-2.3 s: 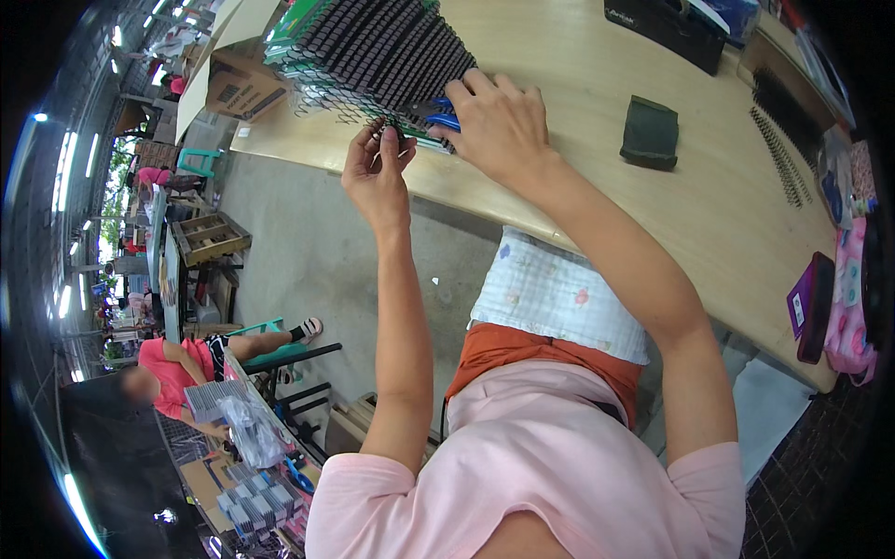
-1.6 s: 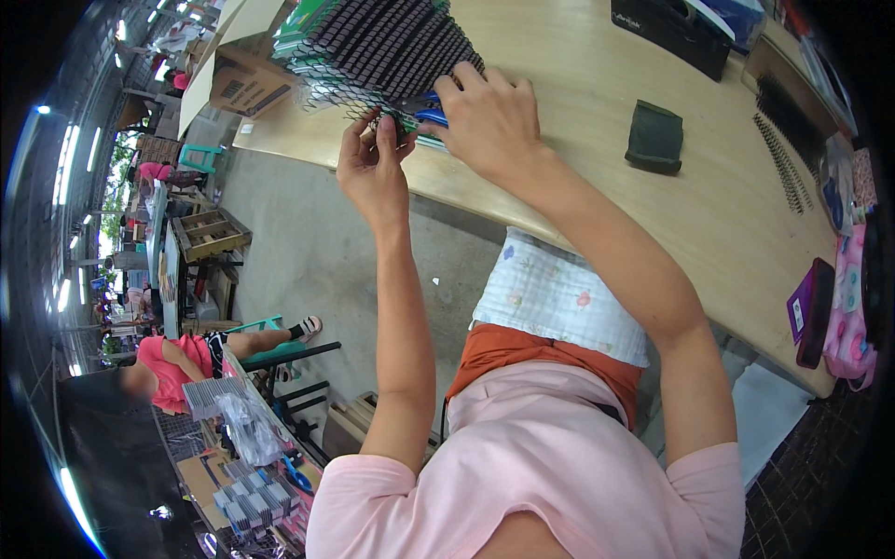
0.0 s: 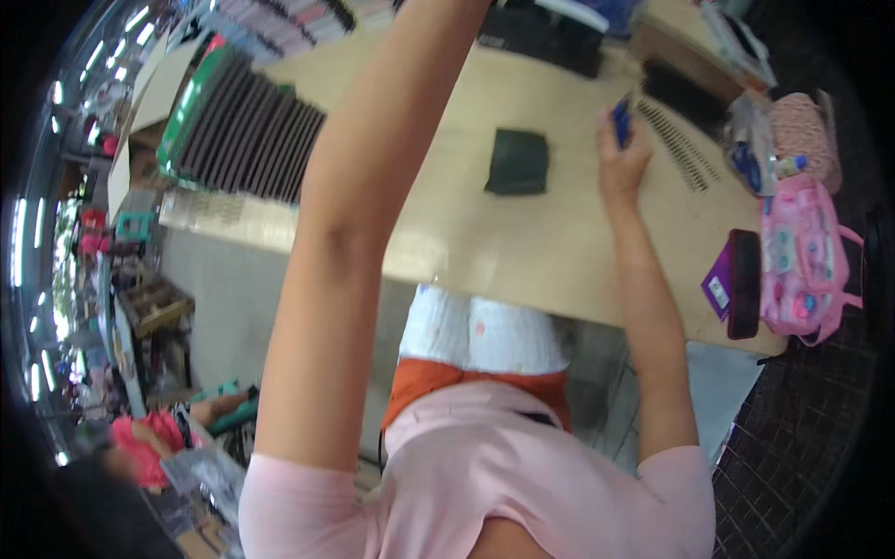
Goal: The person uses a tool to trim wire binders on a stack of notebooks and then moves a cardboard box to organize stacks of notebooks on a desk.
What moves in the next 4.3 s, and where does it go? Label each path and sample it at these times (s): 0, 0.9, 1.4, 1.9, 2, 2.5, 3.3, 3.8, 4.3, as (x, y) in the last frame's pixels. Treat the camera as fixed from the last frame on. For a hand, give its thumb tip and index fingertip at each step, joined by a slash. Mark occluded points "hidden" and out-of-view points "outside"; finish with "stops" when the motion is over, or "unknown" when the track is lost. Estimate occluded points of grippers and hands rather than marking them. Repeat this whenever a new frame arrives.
blue-handled wire cutters: (622, 120) (643, 123) (638, 128) (634, 123) (638, 123) (657, 133) (341, 159) (317, 155) (310, 155)
left hand: outside (481, 275)/(481, 265) (454, 279)/(451, 264) (440, 269)/(448, 274) (445, 295)/(452, 299) (553, 254)/(569, 226) (279, 204)/(255, 191) (270, 174)/(259, 171) (269, 173)/(261, 175)
right hand: (610, 115)/(614, 120) (623, 116)/(625, 118) (620, 122)/(620, 125) (615, 118)/(614, 120) (616, 121)/(616, 124) (639, 126)/(638, 128) (347, 174)/(357, 145) (333, 165)/(338, 143) (319, 166)/(327, 134)

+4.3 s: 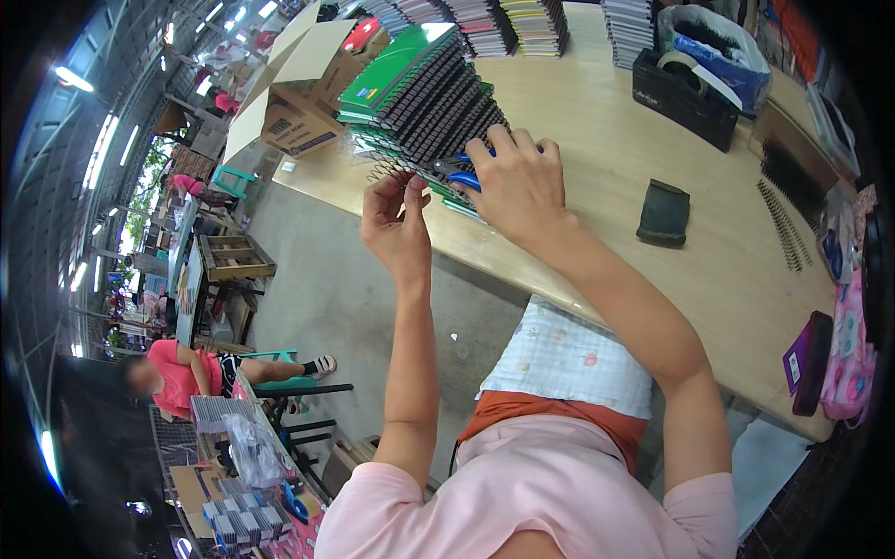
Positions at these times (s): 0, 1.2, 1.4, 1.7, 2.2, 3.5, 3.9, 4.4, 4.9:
blue-handled wire cutters: (459, 170) (447, 155) (446, 158) (452, 155) (452, 152) (443, 127) (430, 124) (418, 121) (421, 124)
bunch of black wire offcuts: (399, 183) (384, 173) (384, 173) (382, 174) (377, 173) (368, 149) (371, 146) (374, 151) (378, 150)
left hand: (414, 178)/(404, 178) (401, 165)/(394, 159) (400, 165)/(394, 160) (399, 165)/(392, 160) (393, 164)/(386, 157) (379, 131)/(375, 137) (383, 130)/(377, 137) (382, 133)/(369, 126) (384, 132)/(374, 129)
right hand: (466, 183)/(479, 155) (462, 169)/(474, 147) (467, 166)/(476, 149) (476, 160)/(477, 152) (472, 155)/(474, 149) (454, 143)/(472, 126) (448, 141)/(464, 121) (428, 142)/(453, 110) (428, 141)/(458, 116)

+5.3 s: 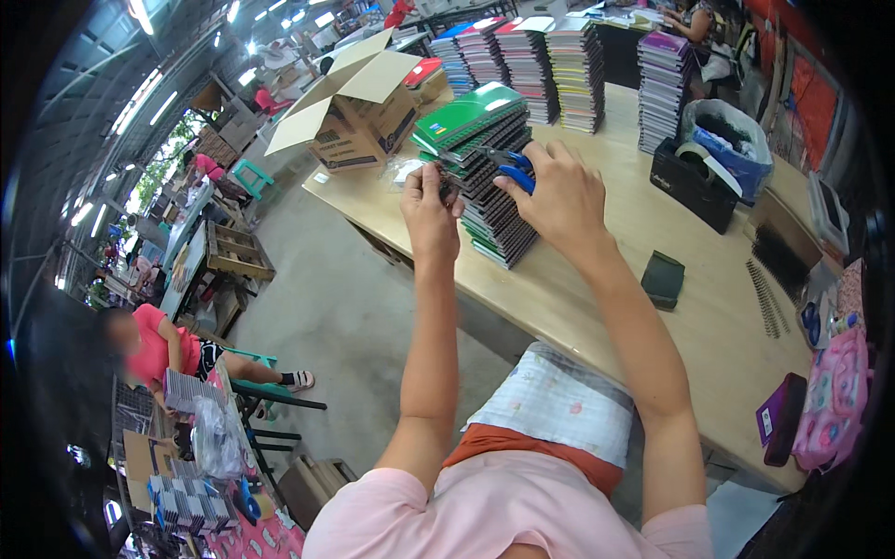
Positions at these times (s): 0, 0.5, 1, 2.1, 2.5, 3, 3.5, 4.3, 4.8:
blue-handled wire cutters: (512, 166) (617, 158) (717, 297) (492, 194) (488, 194) (491, 189) (495, 213) (494, 199) (495, 214)
bunch of black wire offcuts: (447, 187) (533, 266) hidden hidden hidden hidden hidden hidden hidden
left hand: (426, 162)/(439, 167) (541, 222)/(545, 236) (719, 102)/(706, 96) (429, 122)/(436, 112) stops
right hand: (504, 183)/(531, 165) (594, 153)/(598, 143) (731, 293)/(716, 276) (490, 214)/(509, 176) (481, 204)/(496, 182) (483, 206)/(502, 171) (484, 201)/(482, 204) (492, 208)/(511, 187) (491, 222)/(505, 198)

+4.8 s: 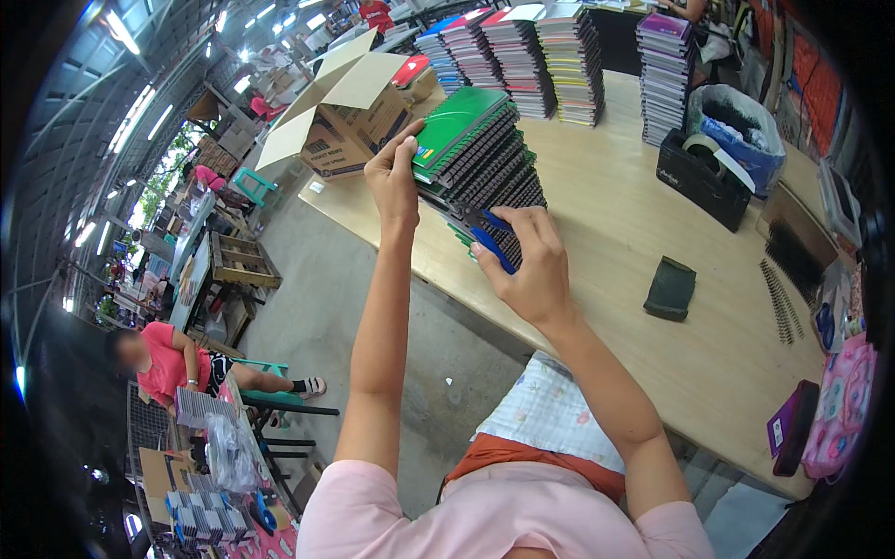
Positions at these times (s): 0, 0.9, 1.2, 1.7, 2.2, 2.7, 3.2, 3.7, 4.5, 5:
blue-handled wire cutters: (488, 233) (494, 239) (495, 237) (495, 243) (498, 246) (505, 252) (513, 270) (515, 261) (512, 264) (519, 268)
right hand: (484, 243)/(498, 215) (486, 249)/(496, 227) (484, 252)/(502, 224) (486, 257)/(500, 231) (485, 259)/(502, 236) (495, 261)/(502, 246) (501, 260)/(501, 253) (505, 266)/(512, 252) (504, 272)/(514, 254) (507, 272)/(515, 260)

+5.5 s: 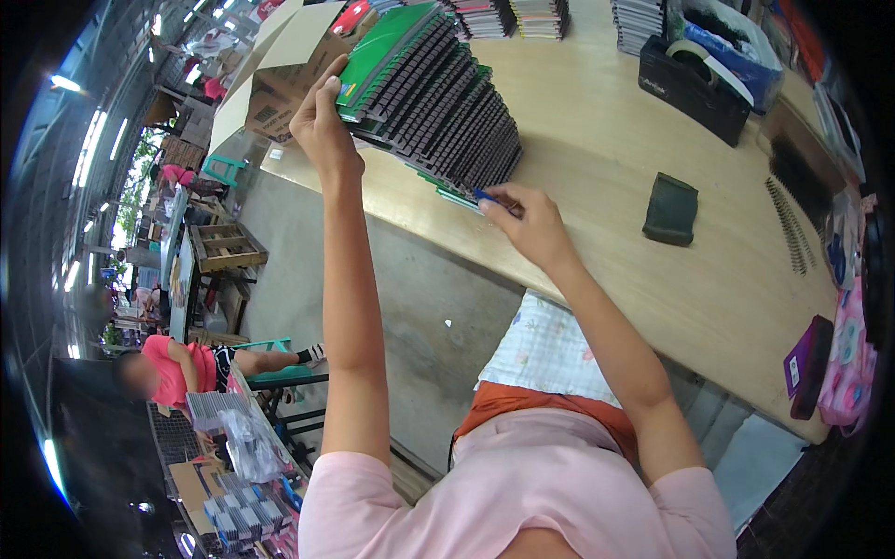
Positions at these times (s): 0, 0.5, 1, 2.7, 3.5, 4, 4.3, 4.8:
blue-handled wire cutters: (491, 200) (498, 210) (518, 175) (491, 205) (490, 192) (510, 215) (493, 198) (494, 200)
right hand: (484, 214)/(488, 196) (486, 199)/(487, 196) (482, 175)/(505, 167) (473, 200)/(479, 172) (483, 193)/(492, 169) (476, 193)/(482, 189) (479, 202)/(491, 183) (481, 204)/(493, 185)

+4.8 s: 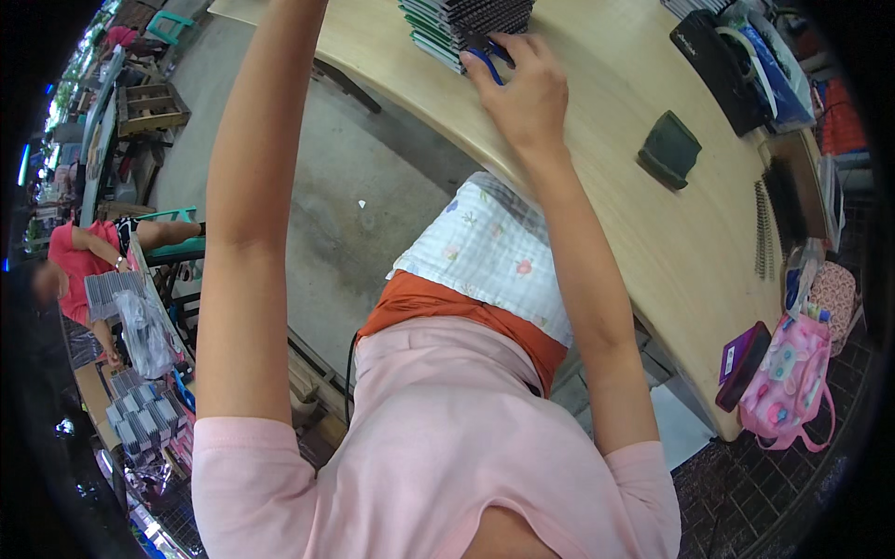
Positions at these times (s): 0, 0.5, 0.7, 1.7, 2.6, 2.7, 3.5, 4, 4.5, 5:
blue-handled wire cutters: (487, 57) (492, 60) (486, 60) (486, 64) (502, 65) (506, 84) (499, 68) (496, 65) (513, 53) (506, 66)
right hand: (471, 55)/(490, 43) (475, 60)/(496, 48) (466, 63)/(484, 50) (474, 70)/(497, 49) (476, 61)/(493, 62) (480, 54)/(485, 69) (487, 74)/(503, 55) (482, 71)/(500, 52) (491, 65)/(501, 58) (486, 71)/(499, 67)

